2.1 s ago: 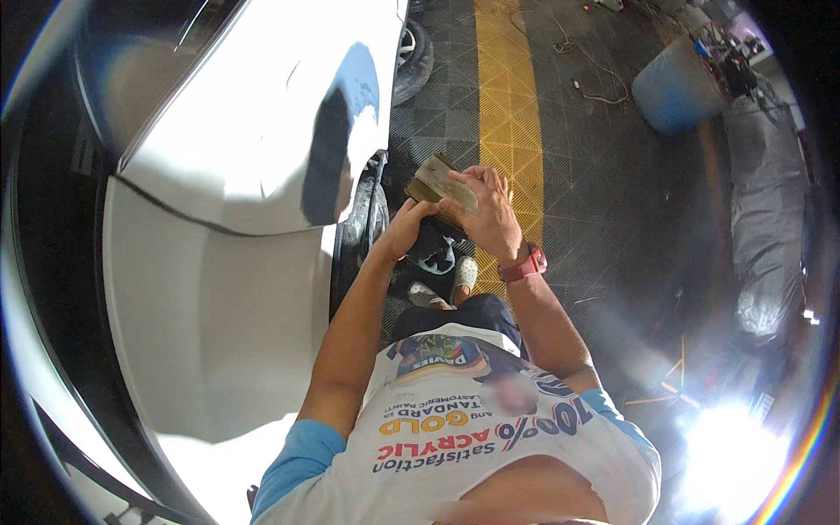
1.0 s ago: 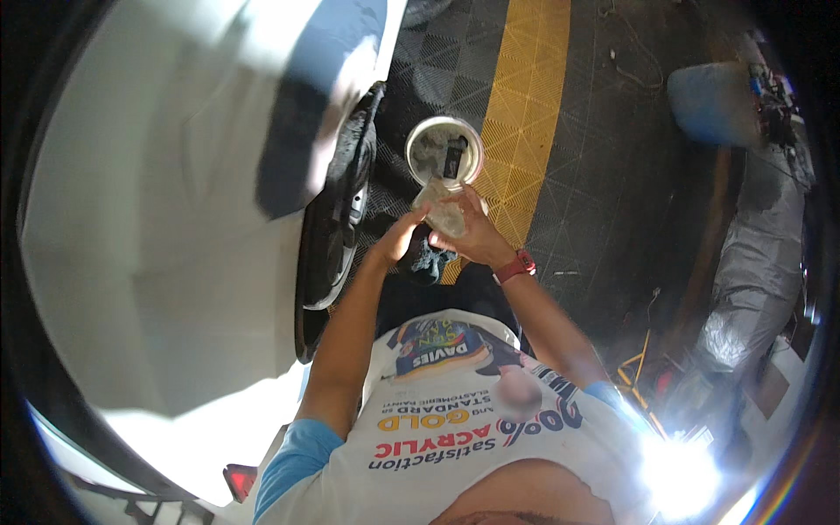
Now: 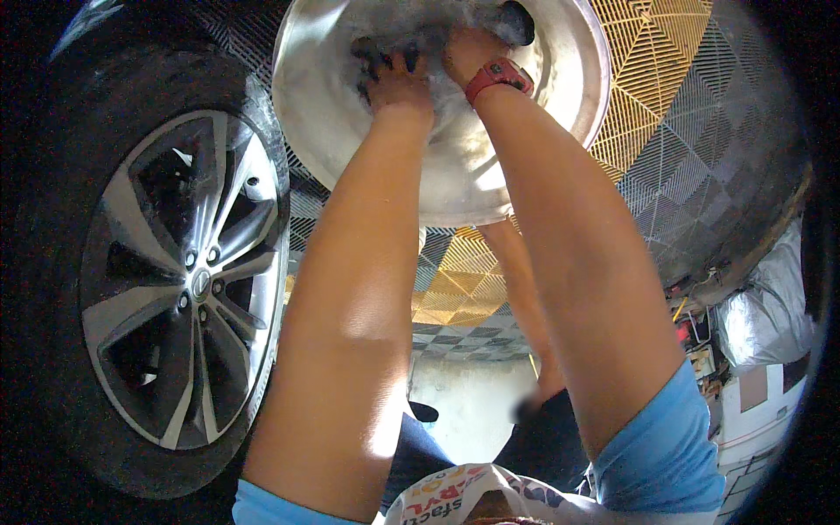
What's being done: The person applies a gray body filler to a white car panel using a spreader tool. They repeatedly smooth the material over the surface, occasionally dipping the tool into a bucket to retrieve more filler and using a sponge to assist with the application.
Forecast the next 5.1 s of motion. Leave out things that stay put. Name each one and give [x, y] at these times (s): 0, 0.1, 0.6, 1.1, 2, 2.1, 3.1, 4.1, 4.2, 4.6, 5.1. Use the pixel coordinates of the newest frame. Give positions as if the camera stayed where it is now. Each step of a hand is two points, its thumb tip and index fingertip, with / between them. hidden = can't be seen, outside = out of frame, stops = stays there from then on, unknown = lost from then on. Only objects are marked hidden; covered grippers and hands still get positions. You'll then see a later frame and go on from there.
sanding block wrapped in black sandpaper: [505, 24] [524, 26] [520, 142] hidden hidden hidden hidden hidden hidden hidden hidden
dark blue-gray wet cloth: [394, 55] [417, 40] [358, 508] hidden hidden hidden hidden hidden hidden hidden hidden
left hand: [427, 101]/[428, 52] [438, 109]/[433, 61] [250, 523]/[310, 447] unknown
right hand: [460, 50]/[462, 27] [463, 53]/[464, 30] [522, 194]/[516, 112] unknown

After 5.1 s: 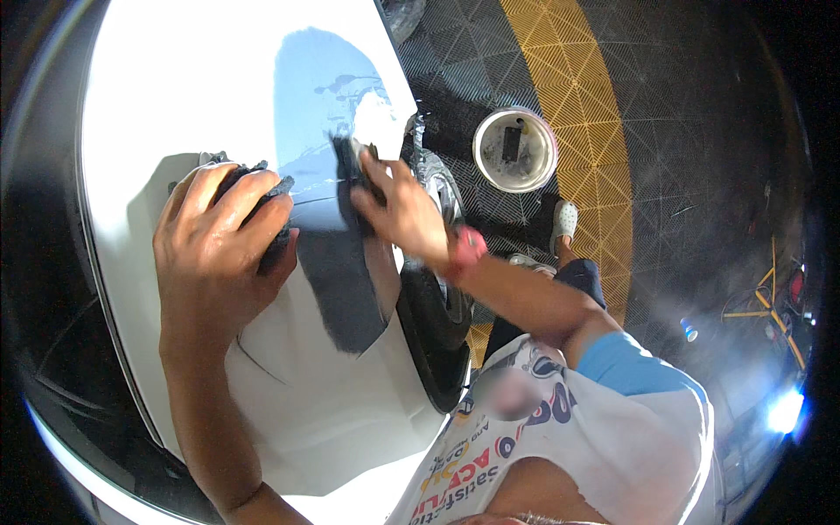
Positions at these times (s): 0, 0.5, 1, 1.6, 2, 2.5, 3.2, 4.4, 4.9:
sanding block wrapped in black sandpaper: [357, 177] [363, 172] [374, 198] [395, 138] [383, 171] [382, 123] [380, 241] [388, 205] [384, 192]
dark blue-gray wet cloth: [269, 220] [270, 224] [274, 217] [274, 211] [271, 218] [273, 208] [274, 213] [270, 201] [274, 201]
left hand: [273, 237]/[277, 203] [272, 238]/[281, 200] [275, 232]/[281, 201] [278, 219]/[282, 183] [275, 222]/[276, 185] [277, 211]/[278, 177] [273, 213]/[276, 182] [271, 202]/[274, 173] [274, 201]/[275, 170]
right hand: [357, 182]/[370, 146] [359, 176]/[369, 138] [373, 208]/[381, 165] [390, 146]/[400, 132] [382, 181]/[390, 151] [370, 128]/[382, 112] [377, 251]/[384, 203] [386, 228]/[394, 191] [376, 213]/[383, 178]

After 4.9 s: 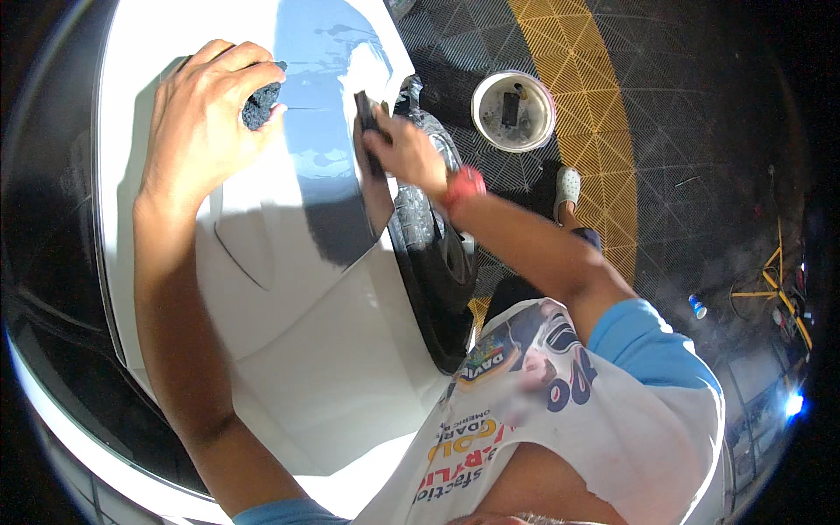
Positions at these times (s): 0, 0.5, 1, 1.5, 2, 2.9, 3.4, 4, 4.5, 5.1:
sanding block wrapped in black sandpaper: [373, 129] [355, 134] [352, 110] [340, 129] [355, 147] [352, 133] [347, 110] [348, 99] [351, 124] [377, 66]
dark blue-gray wet cloth: [261, 102] [256, 112] [277, 129] [276, 139] [262, 99] [261, 113] [268, 110] [264, 113] [265, 110] [265, 103]
left hand: [261, 103]/[265, 74] [263, 109]/[266, 83] [275, 133]/[272, 118] [280, 137]/[286, 112] [284, 138]/[284, 118] [282, 149]/[285, 119] [282, 145]/[290, 113] [283, 147]/[289, 113] [281, 150]/[288, 115] [284, 143]/[286, 107]
right hand: [365, 147]/[372, 117] [353, 143]/[368, 113] [344, 130]/[356, 105] [349, 127]/[360, 95] [351, 159]/[360, 114] [348, 142]/[360, 102] [344, 117]/[359, 83] [347, 100]/[362, 78] [350, 126]/[362, 88] [368, 61]/[377, 60]

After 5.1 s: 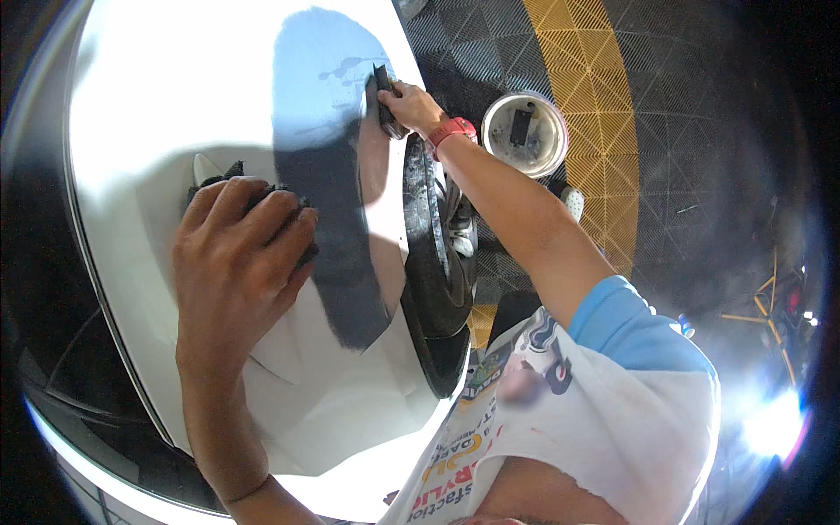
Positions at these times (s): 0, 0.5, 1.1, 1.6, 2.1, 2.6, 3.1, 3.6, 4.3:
sanding block wrapped in black sandpaper: [388, 101] [396, 124] [373, 195] [368, 238] [390, 299] [408, 287] [401, 205] [397, 164] [378, 274]
dark blue-gray wet cloth: [276, 207] [287, 206] [292, 239] [286, 209] [289, 193] [287, 189] [287, 184] [289, 185] [289, 208]
left hand: [302, 249]/[301, 221] [301, 244]/[303, 220] [283, 239]/[288, 212] [283, 206]/[278, 184] [282, 199]/[281, 174] [278, 187]/[281, 162] [282, 189]/[280, 171] [284, 188]/[281, 175] [283, 205]/[277, 196]
right hand: [379, 98]/[388, 92] [384, 132]/[397, 111] [375, 214]/[380, 173] [372, 258]/[382, 212] [394, 310]/[396, 266] [405, 299]/[412, 258] [396, 228]/[403, 193] [391, 186]/[400, 153] [386, 293]/[383, 246]

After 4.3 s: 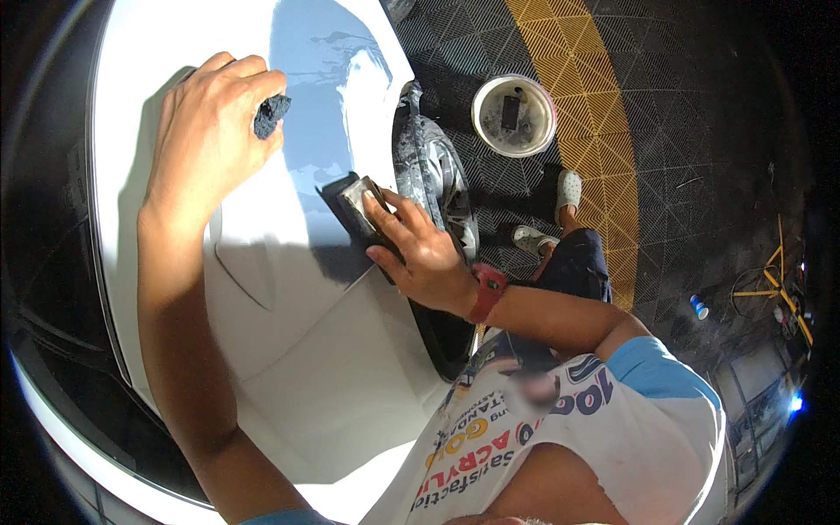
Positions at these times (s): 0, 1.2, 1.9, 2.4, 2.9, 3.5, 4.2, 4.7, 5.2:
sanding block wrapped in black sandpaper: [361, 213] [366, 86] [360, 95] [373, 74] [365, 78] [357, 136] [386, 92] [373, 93] [372, 89]
dark blue-gray wet cloth: [270, 115] [282, 139] [289, 146] [292, 142] [295, 149] [293, 157] [293, 145] [291, 156] [295, 155]
left hand: [265, 115]/[260, 100] [273, 137]/[283, 113] [278, 151]/[291, 115] [283, 145]/[293, 106] [284, 153]/[294, 112] [282, 164]/[291, 120] [281, 151]/[292, 109] [278, 160]/[290, 119] [283, 156]/[291, 118]
right hand: [370, 236]/[365, 180] [353, 87]/[366, 78] [355, 105]/[366, 78] [363, 78]/[375, 64] [359, 76]/[372, 64] [350, 146]/[362, 106] [378, 93]/[387, 81] [377, 107]/[380, 85] [381, 107]/[376, 71]

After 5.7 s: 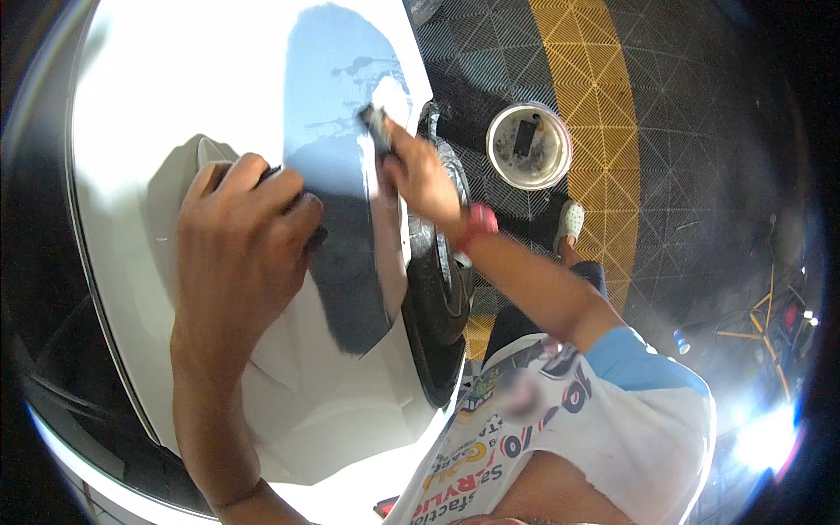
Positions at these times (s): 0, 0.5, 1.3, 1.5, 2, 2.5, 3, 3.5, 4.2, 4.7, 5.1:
sanding block wrapped in black sandpaper: [378, 138] [383, 129] [381, 239] [404, 146] [404, 177] [398, 220] [401, 277] [376, 282] [390, 127] [394, 113] [396, 113]
dark blue-gray wet cloth: [315, 235] [313, 222] [325, 201] [326, 185] [319, 172] [310, 168] [297, 182] [296, 195] [304, 212] [314, 217] [314, 223]
left hand: [305, 233]/[301, 208] [302, 214]/[296, 211] [309, 209]/[308, 183] [310, 193]/[307, 167] [304, 174]/[300, 147] [299, 180]/[297, 153] [288, 181]/[283, 155] [304, 194]/[285, 176] [303, 206]/[291, 200] [306, 205]/[293, 207] [308, 207]/[291, 216]
right hand: [391, 166]/[388, 122] [384, 147]/[389, 110] [373, 258]/[384, 202] [388, 149]/[407, 129] [392, 198]/[406, 158] [394, 233]/[408, 190] [395, 298]/[406, 253] [381, 307]/[391, 260] [375, 133]/[385, 108] [380, 107]/[393, 88] [381, 111]/[399, 94]

